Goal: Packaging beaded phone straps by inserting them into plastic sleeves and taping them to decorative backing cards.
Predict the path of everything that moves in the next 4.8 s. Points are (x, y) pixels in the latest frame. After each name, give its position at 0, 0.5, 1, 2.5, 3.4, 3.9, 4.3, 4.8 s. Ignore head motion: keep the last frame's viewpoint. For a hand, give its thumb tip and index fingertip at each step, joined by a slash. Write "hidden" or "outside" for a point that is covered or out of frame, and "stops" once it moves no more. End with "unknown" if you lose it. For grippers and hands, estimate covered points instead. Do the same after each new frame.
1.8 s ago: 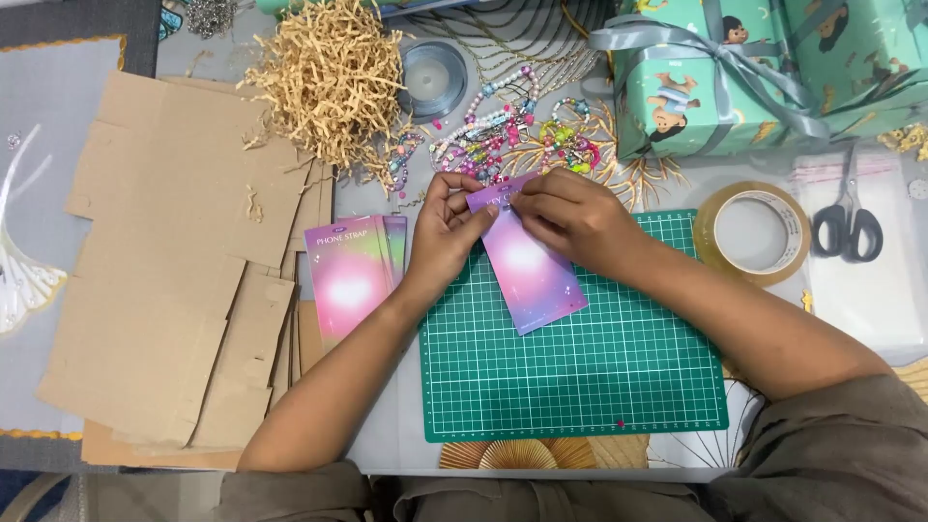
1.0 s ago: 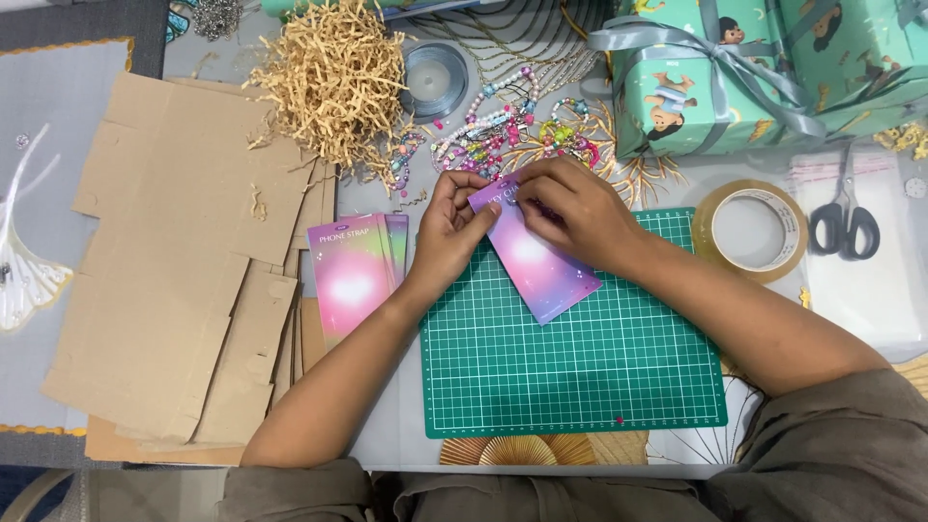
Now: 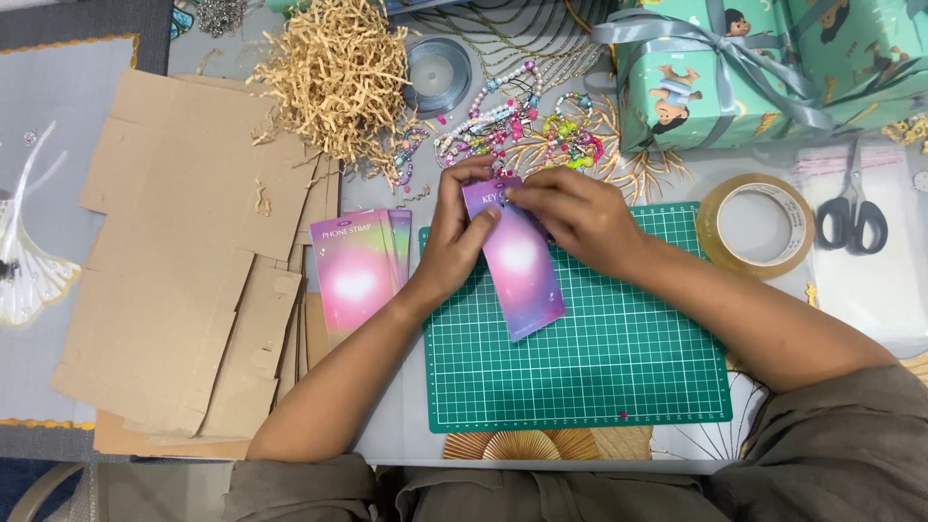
purple KEY CHAIN backing card: (515, 260) (494, 226) (487, 224) (468, 191) (502, 153) (585, 180) (521, 247) (534, 313)
pink beaded keychain: hidden (545, 224) (543, 228) (507, 208) (511, 208) (584, 232) (546, 277) (564, 338)
left hand: (492, 209)/(490, 174) (484, 234)/(514, 187) (483, 224)/(510, 189) (432, 201)/(427, 169) (502, 209)/(480, 160) (584, 313)/(617, 357) (596, 471)/(611, 422) (442, 224)/(447, 211)
right hand: (530, 197)/(509, 195) (530, 186)/(532, 182) (528, 191)/(530, 188) (502, 226)/(519, 202) (523, 200)/(520, 187) (586, 159)/(587, 127) (521, 228)/(516, 182) (523, 205)/(525, 208)

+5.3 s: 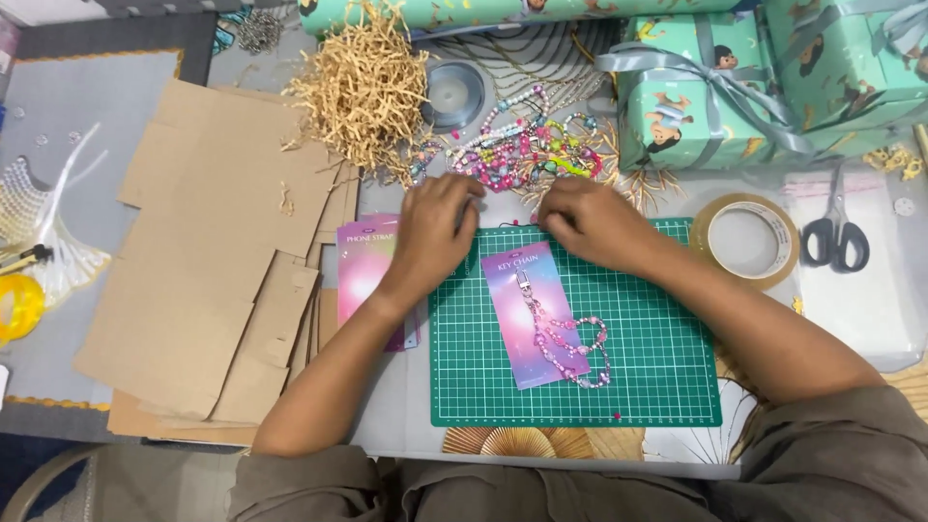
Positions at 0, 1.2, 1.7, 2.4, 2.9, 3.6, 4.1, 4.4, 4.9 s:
clear plastic sleeve: hidden hidden hidden hidden hidden hidden (853, 252) (532, 286) (449, 237)
left hand: (473, 207)/(484, 199) (492, 200)/(487, 162) (282, 162)/(255, 128) (383, 275)/(329, 235) (421, 282)/(383, 232) (408, 267)/(371, 222) (454, 319)/(448, 277) (514, 299)/(555, 276) (411, 233)/(433, 219)
right hand: (545, 218)/(543, 224) (524, 214)/(515, 185) (530, 207)/(522, 191) (529, 215)/(523, 207) (708, 217)/(638, 207) unknown

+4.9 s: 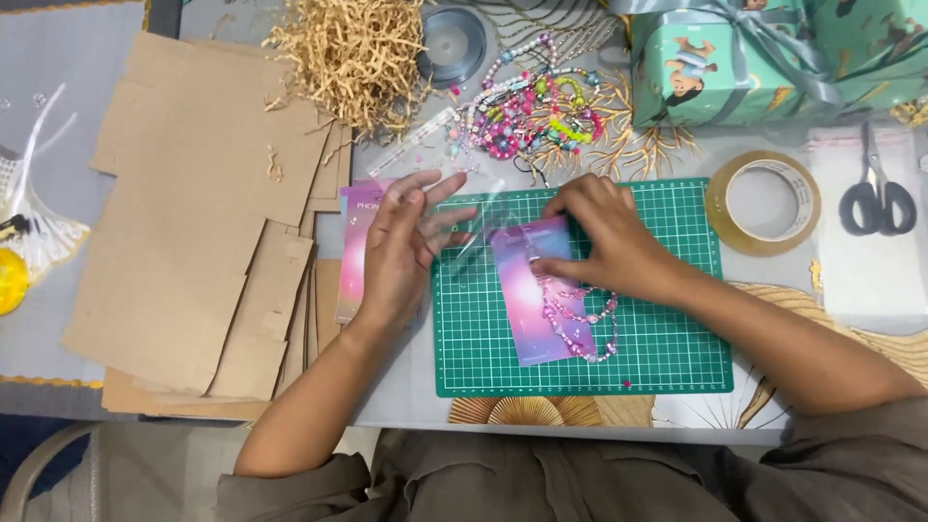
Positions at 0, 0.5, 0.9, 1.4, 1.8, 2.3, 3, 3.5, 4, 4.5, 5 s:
purple KEY CHAIN backing card: (542, 290) (569, 258) (562, 263) (562, 248) (562, 248) (562, 248) (561, 246) (638, 140) (560, 147) (572, 216) (550, 233)
pink beaded keychain: (570, 309) (581, 290) (579, 289) (576, 281) (576, 281) (576, 281) (576, 280) (623, 178) (561, 191) (591, 227) (577, 238)
clear plastic sleeve: (452, 196) (442, 186) (475, 233) (485, 282) (488, 281) (498, 285) (479, 221) (485, 260) (508, 272) (528, 280) (529, 281)
left hand: (412, 192)/(434, 177) (431, 201)/(422, 177) (478, 247)/(462, 186) (495, 252)/(480, 227) (504, 261)/(482, 227) (509, 282)/(496, 209) (446, 217)/(450, 210) (479, 262)/(470, 239) (504, 280)/(485, 250) (515, 279)/(506, 258) (507, 283)/(508, 259)
right hand: (539, 272)/(546, 218) (577, 248)/(581, 204) (554, 232)/(535, 205) (557, 208)/(549, 186) (531, 274)/(546, 212) (518, 286)/(521, 268) (561, 259)/(584, 180) (671, 131)/(649, 110) (608, 115)/(633, 72) (695, 152)/(685, 137) (666, 175)/(636, 167)

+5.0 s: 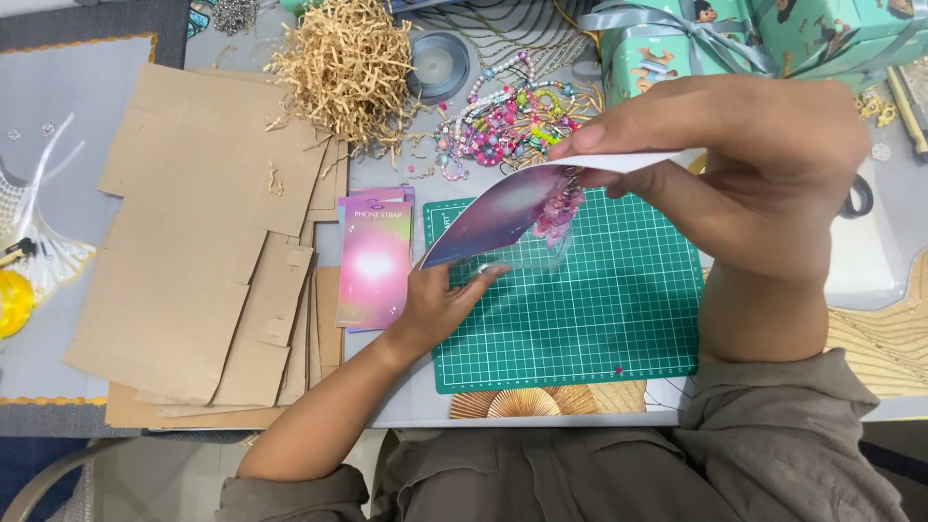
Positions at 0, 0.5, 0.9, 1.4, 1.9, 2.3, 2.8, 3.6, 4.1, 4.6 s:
purple KEY CHAIN backing card: (529, 196) (555, 118) (593, 105) (591, 114) (581, 110) (564, 131) (581, 154) (556, 171) (559, 180) (552, 178)
pink beaded keychain: (557, 212) (574, 154) (600, 149) (595, 162) (569, 182) (564, 189) (589, 200) (585, 180) stops
clear plastic sleeve: (519, 273) (533, 266) (546, 238) (541, 246) (543, 240) (535, 244) (526, 253) (524, 241) (526, 247) (527, 251)
left hand: (499, 275)/(499, 253) (522, 238)/(511, 219) (546, 242)/(515, 206) (545, 231)/(526, 199) (527, 226)/(502, 202) (528, 233)/(500, 197) (516, 231)/(512, 224) (514, 216)/(510, 192) (511, 221)/(519, 201) (522, 224)/(521, 209)
right hand: (626, 143)/(598, 133) (599, 88)/(624, 54) (633, 64)/(661, 38) (626, 83)/(658, 45) (615, 91)/(665, 41) (595, 101)/(615, 82) (613, 137)/(632, 101) (637, 136)/(608, 125) (661, 123)/(608, 125) (652, 122)/(601, 117)

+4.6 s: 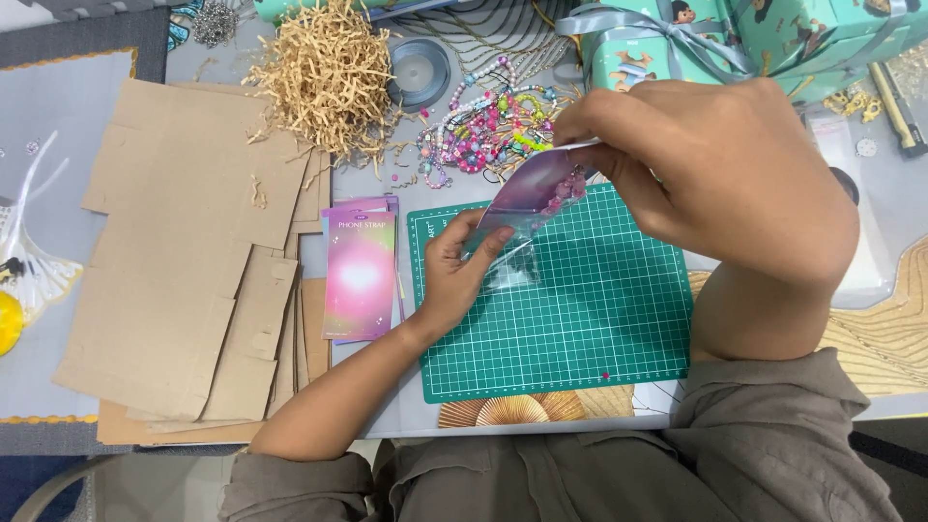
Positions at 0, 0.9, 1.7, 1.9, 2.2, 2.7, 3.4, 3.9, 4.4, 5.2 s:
purple KEY CHAIN backing card: (531, 191) (509, 180) (478, 193) (464, 133) (438, 125) (439, 138) (430, 131) (425, 122) (427, 137) (440, 152)
pink beaded keychain: (563, 191) (532, 192) (498, 203) (488, 169) (470, 161) (470, 159) (464, 158) (464, 157) (464, 164) (474, 165)
clear plastic sleeve: (512, 261) (511, 261) (490, 250) (491, 248) (478, 239) (477, 239) (485, 249) (485, 241) (494, 248) (486, 242)
left hand: (506, 234)/(505, 219) (507, 236)/(502, 212) (469, 216)/(469, 195) (470, 212)/(472, 198) (455, 204)/(459, 187) (452, 201)/(450, 184) (452, 202)/(445, 176) (458, 203)/(454, 185) (463, 206)/(459, 189) (458, 202)/(451, 184)
right hand: (626, 136)/(575, 132) (522, 151)/(520, 128) (529, 124)/(545, 141) (508, 109)/(549, 94) (491, 165)/(498, 141) (479, 154)/(485, 153) (493, 141)/(484, 121) (498, 158)/(503, 157) (513, 168)/(525, 156) (511, 165)/(509, 150)

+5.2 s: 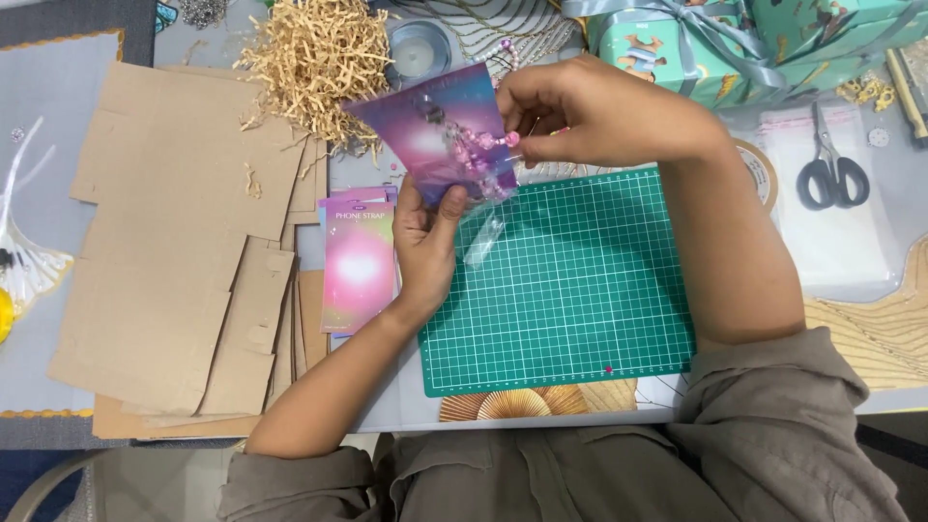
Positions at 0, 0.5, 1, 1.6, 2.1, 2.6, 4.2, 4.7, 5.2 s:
purple KEY CHAIN backing card: (439, 138) (431, 138) (441, 182) (430, 158) (427, 151) (423, 130) (544, 44) (567, 54) (598, 67)
pink beaded keychain: (476, 152) (472, 154) (492, 192) (483, 181) (471, 180) (461, 165) (549, 96) (575, 111) (611, 132)
clear plastic sleeve: (487, 232) (495, 242) (499, 251) (514, 258) (525, 265) (512, 273) (531, 241) (554, 265) (533, 222)
left hand: (458, 191)/(451, 172) (467, 193)/(460, 173) (467, 197)/(466, 170) (462, 196)/(446, 172) (461, 207)/(440, 154) (480, 200)/(423, 140) (496, 206)/(486, 191) (532, 243)/(537, 226) (516, 237)/(458, 198)
right hand: (514, 152)/(512, 136) (507, 142)/(529, 144) (531, 186)/(512, 174) (527, 182)/(549, 172) (522, 188)/(543, 189) (521, 173)/(526, 177) (560, 33)/(578, 25) unknown

